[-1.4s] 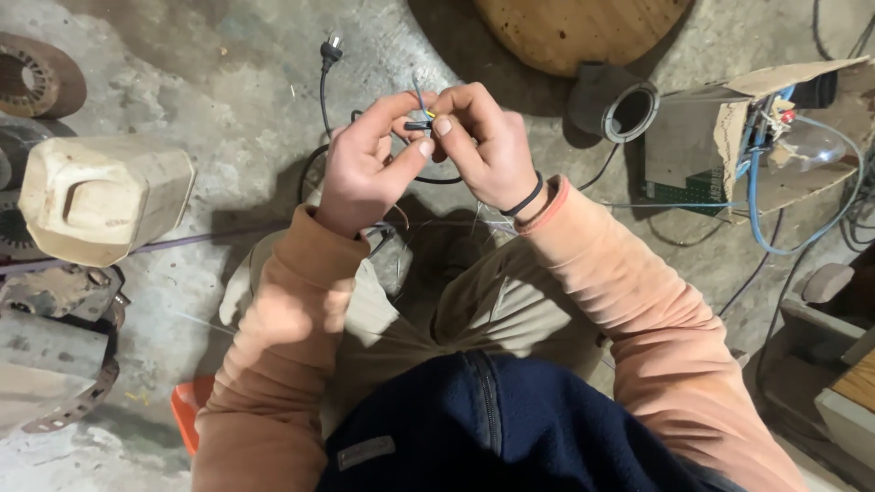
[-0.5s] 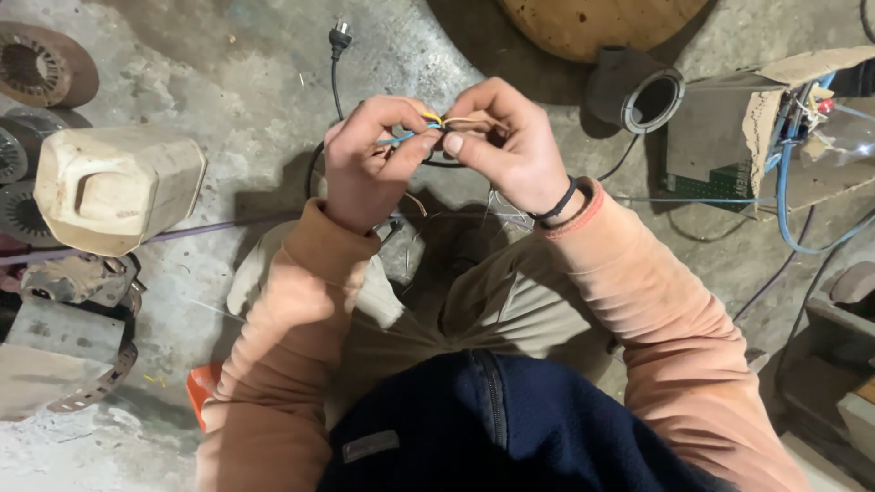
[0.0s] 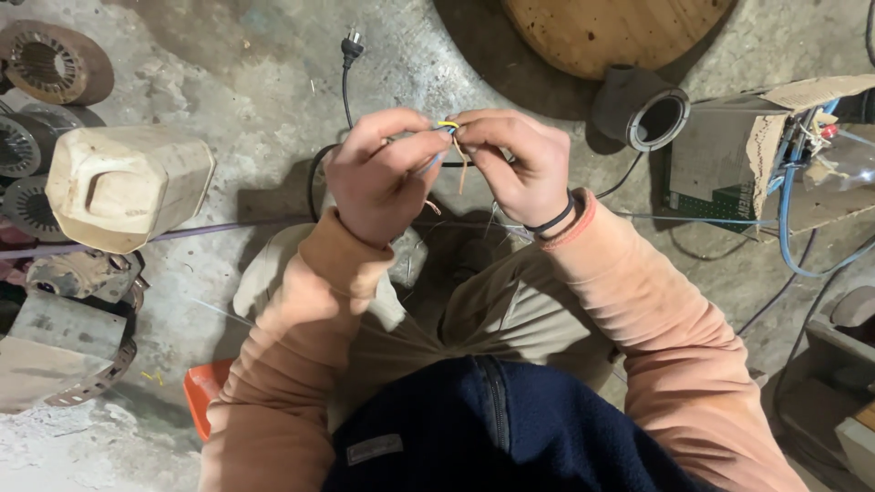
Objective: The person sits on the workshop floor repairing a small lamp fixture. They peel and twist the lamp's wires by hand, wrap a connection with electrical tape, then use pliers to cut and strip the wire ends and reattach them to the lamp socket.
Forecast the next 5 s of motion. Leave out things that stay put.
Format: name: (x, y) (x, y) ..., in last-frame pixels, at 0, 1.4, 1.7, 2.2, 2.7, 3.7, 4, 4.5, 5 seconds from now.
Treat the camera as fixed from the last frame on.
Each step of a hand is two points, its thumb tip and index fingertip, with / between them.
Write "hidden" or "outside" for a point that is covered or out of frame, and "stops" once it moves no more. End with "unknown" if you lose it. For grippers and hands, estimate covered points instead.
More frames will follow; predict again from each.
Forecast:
black power cord with plug and coloured wire ends: (448, 130) (454, 135) (456, 141) (458, 134) (460, 142) (450, 121) (444, 105) (466, 138) (451, 148)
red-handled pliers: hidden hidden hidden hidden hidden outside (510, 133) (497, 153) (491, 162)
left hand: (437, 147)/(440, 142) (430, 137)/(437, 123) (428, 132)/(441, 133) (445, 139)/(459, 156) (453, 150)/(464, 163) (448, 133)/(461, 122) (441, 120)/(464, 112) (461, 146)/(470, 147) (461, 150)/(467, 155)
right hand: (469, 141)/(466, 135) (500, 109)/(485, 103) (501, 112)/(485, 105) (465, 138)/(462, 117) (486, 109)/(478, 103) outside (502, 181)/(486, 137) (515, 190)/(489, 126) (505, 200)/(482, 162)

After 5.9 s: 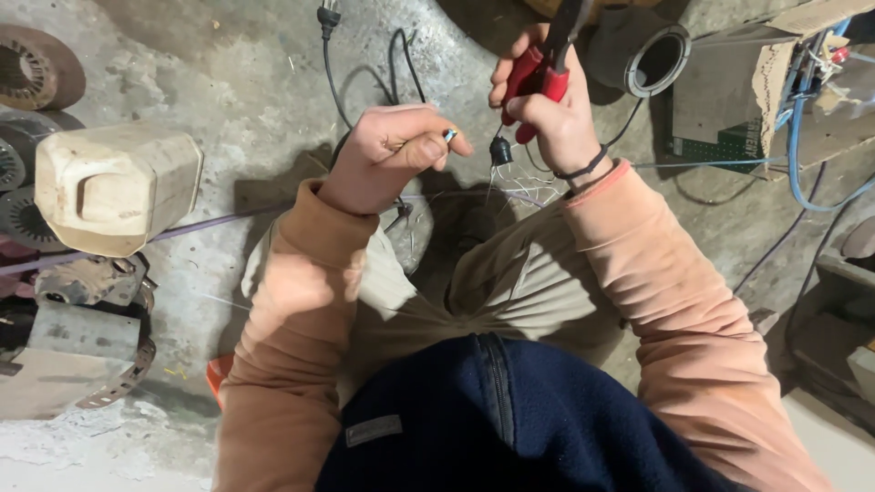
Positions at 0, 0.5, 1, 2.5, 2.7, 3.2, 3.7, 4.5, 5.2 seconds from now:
black power cord with plug and coloured wire ends: (446, 137) (436, 122) (410, 121) (442, 100) (440, 94) (461, 116) (469, 121) (463, 121) (450, 102)
red-handled pliers: (547, 66) (484, 131) (481, 137) (524, 89) (521, 92) (525, 97) (510, 92) (514, 101) (582, 52)
left hand: (444, 142)/(457, 148) (450, 131)/(442, 114) (416, 97)/(397, 100) (438, 114)/(431, 130) (441, 109)/(429, 130) (454, 125)/(449, 127) (467, 137)/(473, 124) (455, 132)/(464, 127) (450, 119)/(464, 121)
right hand: (517, 113)/(516, 59) (450, 166)/(450, 126) (454, 168)/(457, 145) (488, 99)/(493, 93) (480, 106)/(485, 92) (477, 109)/(484, 97) (488, 102)/(482, 98) (475, 126)/(470, 101) (593, 13)/(565, 29)

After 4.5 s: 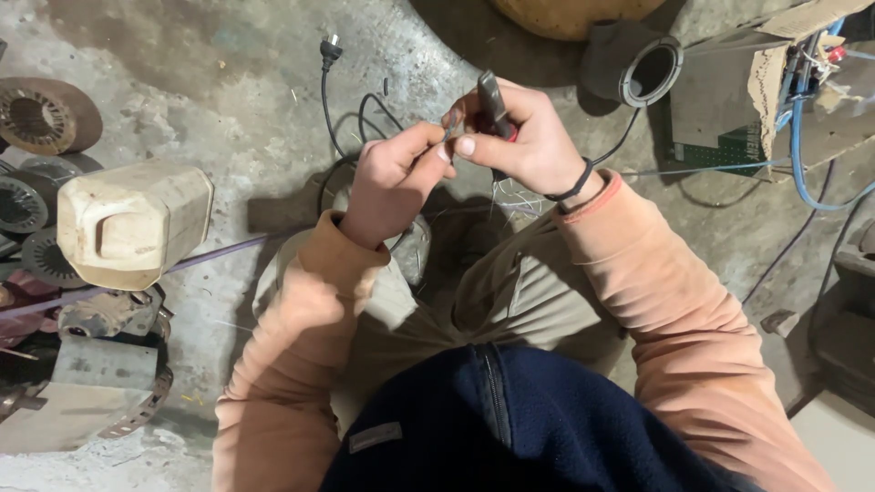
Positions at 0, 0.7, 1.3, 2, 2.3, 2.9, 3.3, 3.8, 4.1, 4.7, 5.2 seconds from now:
black power cord with plug and coloured wire ends: (450, 138) (438, 121) (434, 110) (445, 131) (434, 119) (449, 125) (409, 115) (419, 115) (431, 124) (426, 141) (429, 144)
red-handled pliers: (498, 116) (561, 67) (605, 31) (514, 101) (502, 90) (488, 114) (524, 89) (497, 116) (481, 128) stops
left hand: (443, 149)/(452, 143) (438, 137)/(452, 138) (431, 122)/(443, 132) (449, 135)/(464, 96) (451, 129)/(468, 92) (459, 138)/(470, 114) (406, 115)/(441, 121) (425, 129)/(444, 118) (433, 134)/(448, 133) (431, 148)/(434, 140) (429, 152)/(438, 135)
right hand: (461, 142)/(455, 119) (567, 29)/(543, 46) (583, 79)/(571, 42) (532, 141)/(538, 121) (509, 116)/(518, 38) (480, 114)/(477, 103) (557, 70)/(508, 77) (499, 147)/(482, 102) (502, 156)/(474, 98) (493, 149)/(474, 81) (493, 146)/(481, 84)

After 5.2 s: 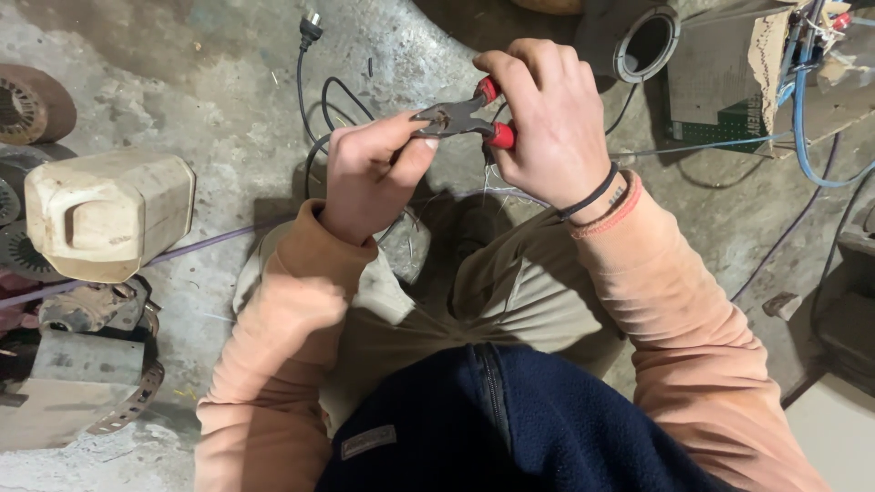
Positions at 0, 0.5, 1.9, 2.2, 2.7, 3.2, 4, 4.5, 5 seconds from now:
black power cord with plug and coloured wire ends: (429, 128) (430, 131) (381, 121) (439, 130) (451, 125) (457, 124) (408, 124) (405, 130) (410, 139)
red-handled pliers: (481, 116) (485, 117) hidden (673, 69) (523, 92) (531, 99) (534, 96) (480, 130) (477, 132)
left hand: (430, 138)/(439, 118) (430, 139)/(439, 123) (385, 132)/(371, 104) (438, 134)/(432, 107) (444, 128)/(441, 112) (459, 140)/(459, 118) (440, 113)/(442, 106) (434, 115)/(434, 109) (440, 122)/(433, 121)

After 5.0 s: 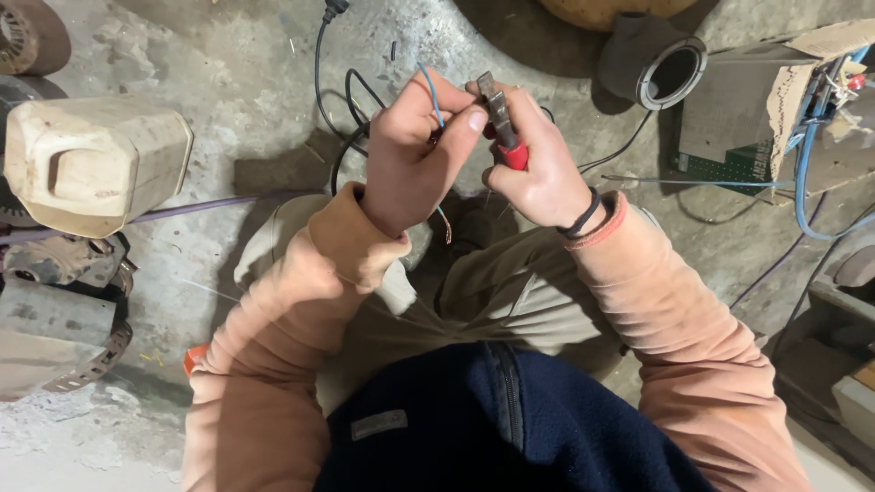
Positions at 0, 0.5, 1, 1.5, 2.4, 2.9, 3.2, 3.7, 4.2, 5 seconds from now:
black power cord with plug and coloured wire ends: (439, 128) (440, 136) (429, 168) (424, 175) (427, 172) (423, 189) (434, 197) (423, 166) (403, 124) (441, 140)
red-handled pliers: (503, 130) (497, 130) (514, 145) (515, 152) (515, 153) (517, 149) (518, 160) (531, 130) (601, 44) (509, 124)
left hand: (473, 114)/(466, 113) (462, 141)/(447, 144) (451, 169)/(463, 164) (455, 174)/(459, 159) (454, 179)/(459, 167) (445, 185)/(462, 172) (455, 194)/(468, 181) (459, 173)/(461, 167) (429, 115)/(431, 109) (461, 140)/(470, 141)
right hand: (494, 170)/(476, 86) (498, 151)/(491, 73) (529, 129)/(536, 74) (525, 130)/(535, 93) (517, 129)/(529, 91) (511, 136)/(533, 76) (519, 137)/(527, 89) (547, 134)/(551, 61) (579, 110)/(584, 10) (519, 147)/(503, 60)

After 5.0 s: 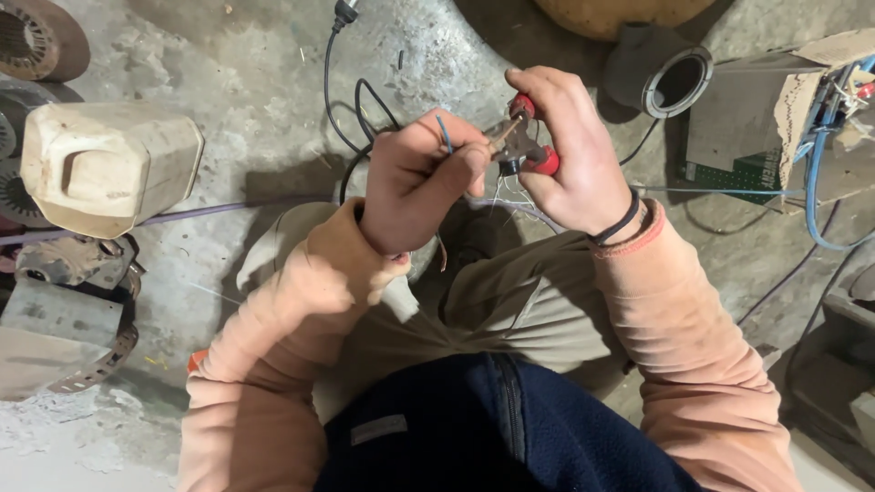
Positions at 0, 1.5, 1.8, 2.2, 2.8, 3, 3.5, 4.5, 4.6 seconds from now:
black power cord with plug and coloured wire ends: (453, 154) (479, 218) (495, 266) (417, 222) (427, 238) (430, 226) (450, 222) (444, 212) (437, 208)
red-handled pliers: (520, 139) (530, 218) (533, 276) (745, 208) (658, 222) (703, 208) (633, 98) (488, 180) (490, 184)
left hand: (472, 155)/(482, 156) (501, 225)/(502, 214) (506, 279)/(508, 272) (411, 231)/(420, 228) (432, 249)/(462, 249) (437, 245)/(438, 242) (448, 234)/(469, 225) (436, 224)/(455, 236) (429, 219)/(450, 232)
right hand: (529, 163)/(516, 77) (499, 224)/(512, 189) (513, 293)/(519, 270) (748, 221)/(753, 171) (664, 226)/(654, 172) (658, 228)/(664, 177) (580, 142)/(579, 85) (514, 207)/(466, 140) (513, 209)/(468, 142)

